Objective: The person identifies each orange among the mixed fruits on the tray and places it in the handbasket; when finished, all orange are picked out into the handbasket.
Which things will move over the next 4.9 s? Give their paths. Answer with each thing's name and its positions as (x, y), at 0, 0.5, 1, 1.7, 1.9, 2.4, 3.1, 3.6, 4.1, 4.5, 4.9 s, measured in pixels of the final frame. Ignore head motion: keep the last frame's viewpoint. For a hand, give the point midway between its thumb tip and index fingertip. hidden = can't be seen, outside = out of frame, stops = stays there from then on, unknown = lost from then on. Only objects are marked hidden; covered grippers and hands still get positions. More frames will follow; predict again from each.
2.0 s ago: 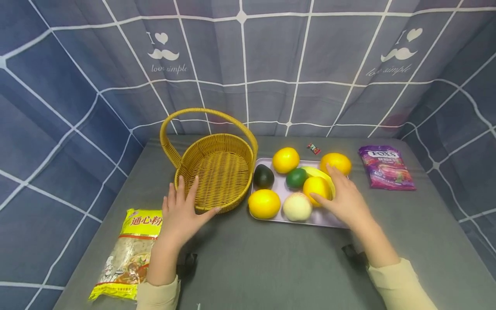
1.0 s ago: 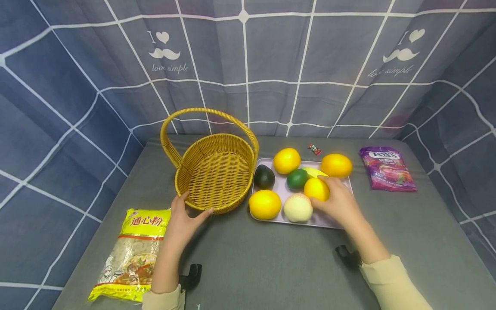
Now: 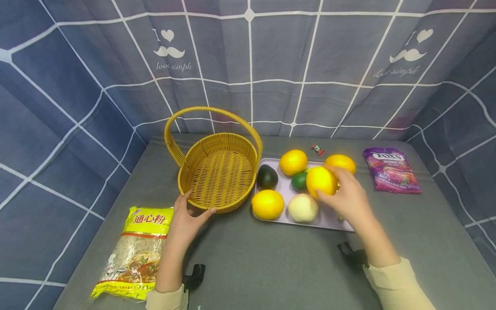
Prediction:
orange: (322, 182) (288, 176) (247, 183) (209, 187) (207, 190) (210, 193) stops
right hand: (321, 179) (289, 175) (244, 181) (205, 183) (202, 187) (203, 192) (208, 187) (238, 188) (265, 192) (264, 197) (262, 200)

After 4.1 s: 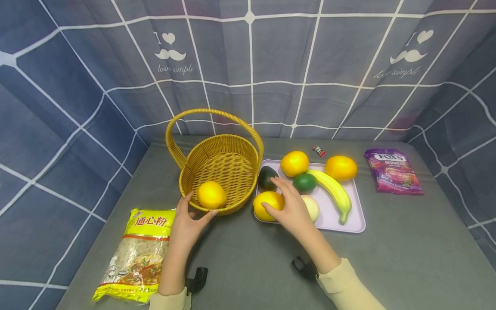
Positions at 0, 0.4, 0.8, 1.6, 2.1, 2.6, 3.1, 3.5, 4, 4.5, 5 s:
orange: (268, 206) (267, 206) (266, 207) (265, 206) (268, 204) (271, 197) (261, 189) (242, 186) (235, 182) (231, 184) (231, 187)
right hand: (266, 193) (265, 198) (263, 201) (263, 205) (266, 203) (269, 194) (258, 186) (239, 183) (231, 179) (227, 182) (228, 188)

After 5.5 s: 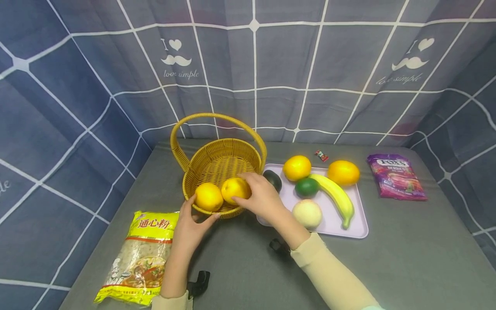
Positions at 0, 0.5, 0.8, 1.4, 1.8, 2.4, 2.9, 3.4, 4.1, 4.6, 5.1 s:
orange: (343, 173) (343, 173) (343, 173) (343, 173) (343, 173) (342, 173) (342, 172) (343, 173) (335, 161) (310, 162) (281, 164)
right hand: (233, 188) (247, 181) (268, 176) (323, 159) (347, 160) (350, 168) (349, 169) (351, 169) (343, 158) (316, 159) (287, 162)

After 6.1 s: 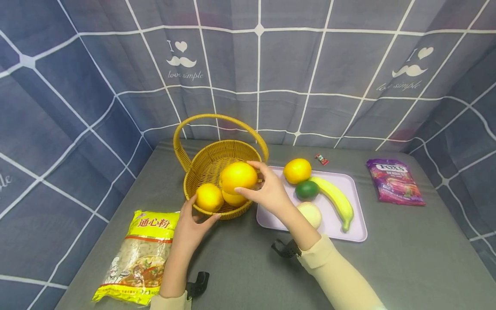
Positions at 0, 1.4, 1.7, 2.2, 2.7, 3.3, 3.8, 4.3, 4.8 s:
orange: (239, 177) (229, 159) (230, 156) (228, 154) (233, 157) (237, 159) stops
right hand: (239, 176) (229, 156) (231, 153) (232, 153) (231, 155) (233, 161) (238, 170) (252, 174) (280, 165)

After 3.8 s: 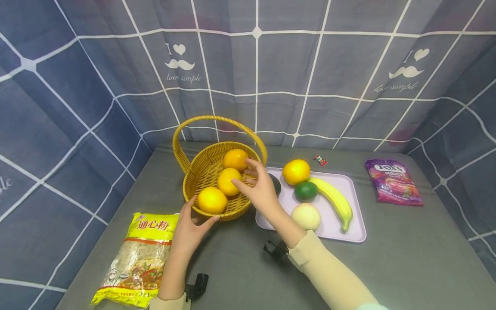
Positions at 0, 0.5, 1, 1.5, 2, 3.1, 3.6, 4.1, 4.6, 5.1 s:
orange: (296, 172) (296, 172) (296, 172) (296, 172) (296, 172) (293, 171) (292, 170) (294, 169) (294, 165) (290, 158)
right hand: (236, 171) (251, 175) (278, 166) (300, 158) (305, 160) (296, 166) (293, 167) (296, 165) (296, 162) (292, 155)

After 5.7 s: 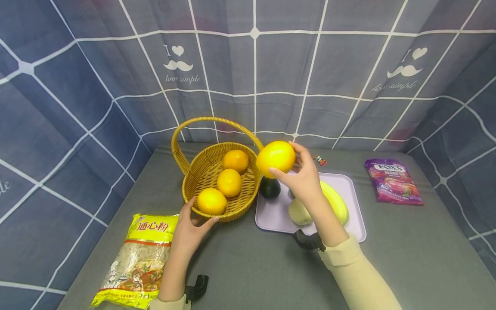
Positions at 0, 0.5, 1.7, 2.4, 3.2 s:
orange: (276, 159) (251, 167) (210, 170) (210, 172) (210, 174)
right hand: (278, 156) (251, 164) (207, 166) (207, 169) (212, 166)

